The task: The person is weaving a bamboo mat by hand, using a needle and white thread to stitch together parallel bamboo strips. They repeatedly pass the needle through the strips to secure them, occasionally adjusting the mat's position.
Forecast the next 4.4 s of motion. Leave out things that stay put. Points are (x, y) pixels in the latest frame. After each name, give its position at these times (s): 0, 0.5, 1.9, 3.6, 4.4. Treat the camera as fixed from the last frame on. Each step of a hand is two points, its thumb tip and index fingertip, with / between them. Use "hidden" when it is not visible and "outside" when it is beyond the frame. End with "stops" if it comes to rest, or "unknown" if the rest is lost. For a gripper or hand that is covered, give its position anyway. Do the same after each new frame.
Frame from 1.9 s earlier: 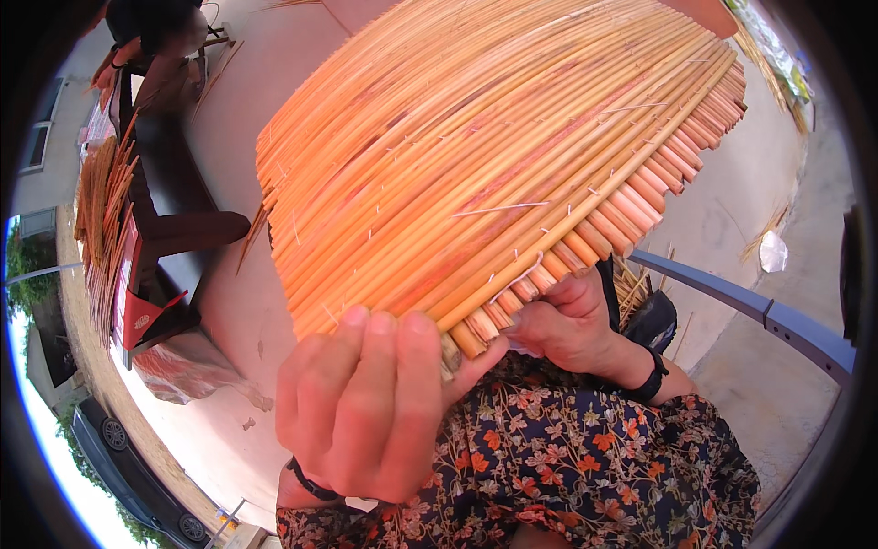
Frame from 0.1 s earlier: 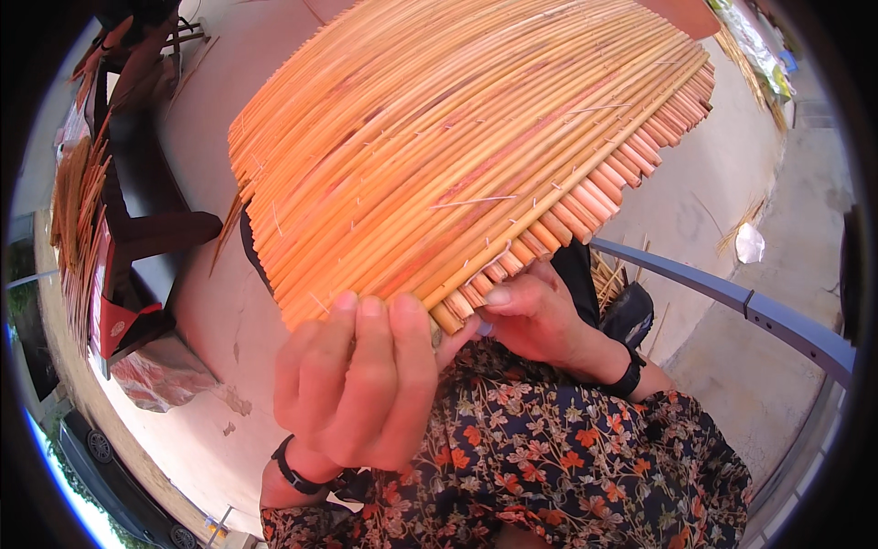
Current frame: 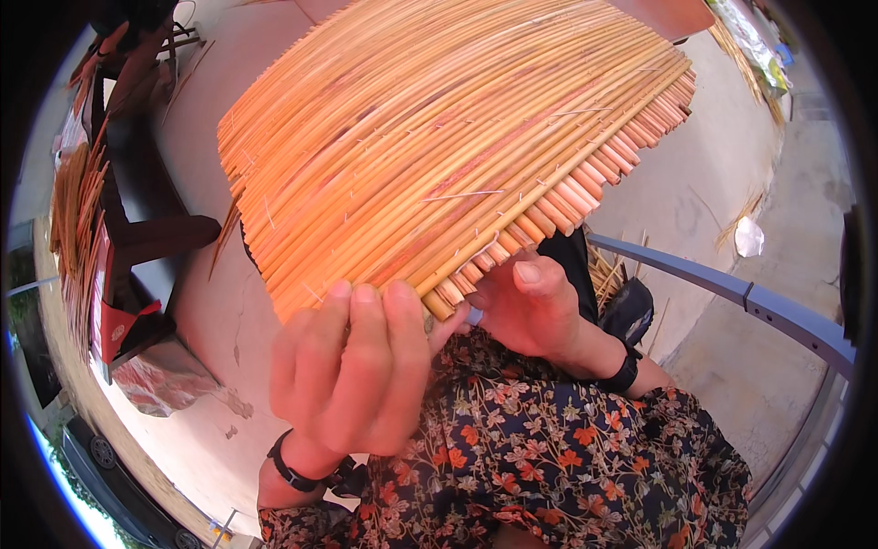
bamboo strip mat: (425, 144) (448, 134) (424, 131) (436, 147) (425, 137)
left hand: (432, 307)/(394, 289) (439, 303)/(402, 283) (418, 255)/(409, 242) (343, 70)/(360, 85) (408, 239)/(396, 232)
right hand: (507, 275)/(438, 237) (470, 259)/(424, 227) (456, 225)/(441, 216) outside (453, 177)/(449, 174)

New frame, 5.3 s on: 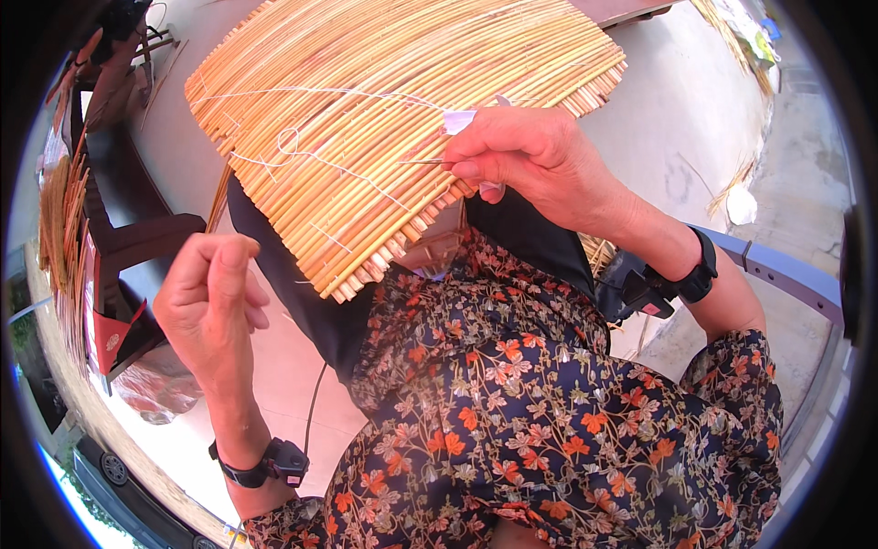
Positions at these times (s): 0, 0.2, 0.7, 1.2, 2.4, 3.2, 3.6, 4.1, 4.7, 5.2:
bamboo strip mat: (384, 110) (384, 110) (398, 105) (407, 123) (404, 130) (408, 108) (408, 71) outside hidden hidden
needle with white thread: (423, 162) (423, 210) (456, 179) (449, 211) (445, 217) hidden hidden hidden hidden hidden
left hand: (243, 244)/(248, 243) (340, 306)/(368, 315) (404, 214)/(412, 188) (395, 244)/(400, 211) (389, 243)/(396, 217) (402, 301)/(362, 259) (408, 212)/(411, 182) unknown
right hand: (465, 171)/(460, 167) (457, 213)/(451, 205) (486, 184)/(477, 174) (494, 212)/(457, 204) (488, 230)/(490, 220) (458, 218)/(463, 198) (457, 163)/(459, 158) unknown

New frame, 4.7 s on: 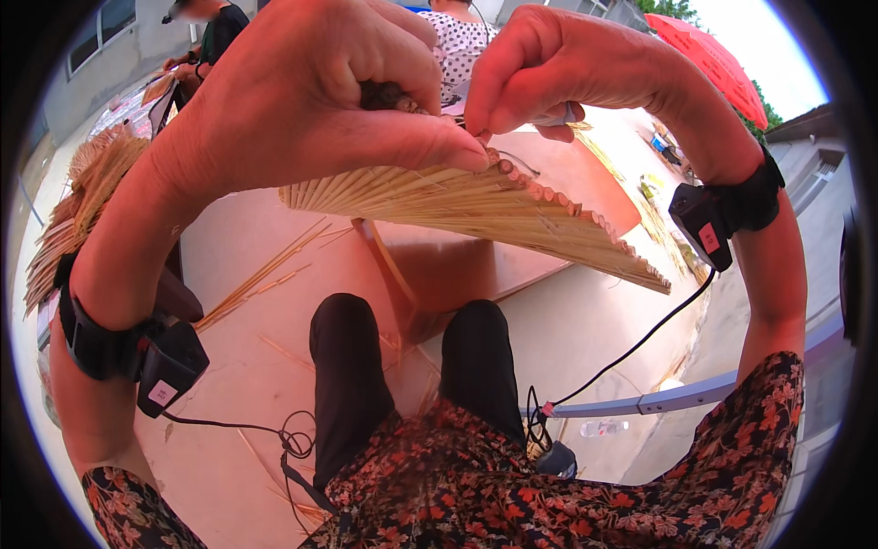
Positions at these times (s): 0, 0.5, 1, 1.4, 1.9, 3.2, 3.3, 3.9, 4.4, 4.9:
bamboo strip mat: (466, 199) (443, 198) (443, 197) (462, 212) (459, 209) (491, 239) (491, 238) (359, 271) (378, 342) (475, 155)
left hand: (437, 156)/(421, 120) (446, 152)/(413, 118) (453, 156)/(411, 128) (454, 193)/(420, 146) (454, 187)/(416, 142) (481, 220)/(446, 154) (485, 216)/(452, 149) (341, 433)/(337, 374) (271, 357)/(235, 304) (414, 166)/outside
right hand: (498, 124)/(473, 137) (499, 123)/(493, 143) (494, 137)/(492, 149) (505, 155)/(503, 163) (493, 162)/(491, 162) (525, 190)/(521, 187) (523, 190)/(519, 187) (459, 389)/(454, 381) (462, 435)/(449, 425) (565, 167)/(546, 149)

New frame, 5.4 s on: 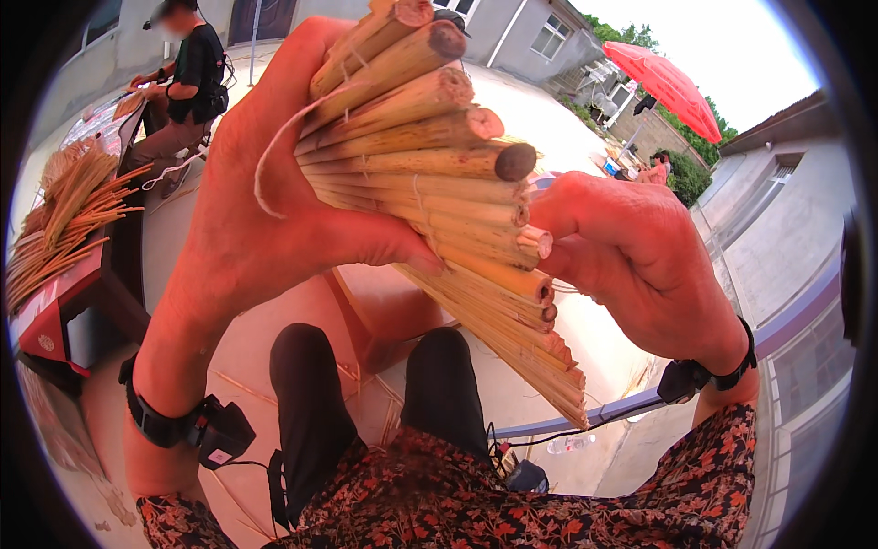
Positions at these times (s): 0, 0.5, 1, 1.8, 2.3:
bamboo strip mat: (446, 220) (473, 219) (489, 226) (472, 278) (372, 335)
left hand: (406, 268)/(414, 60) (434, 254)/(433, 63) (464, 260)/(487, 95) (449, 239)/(424, 114) (300, 368)/(257, 314)
right hand: (532, 262)/(534, 246) (578, 278)/(586, 272) (565, 304)/(582, 297) (543, 345)/(536, 325) (389, 427)/(394, 414)

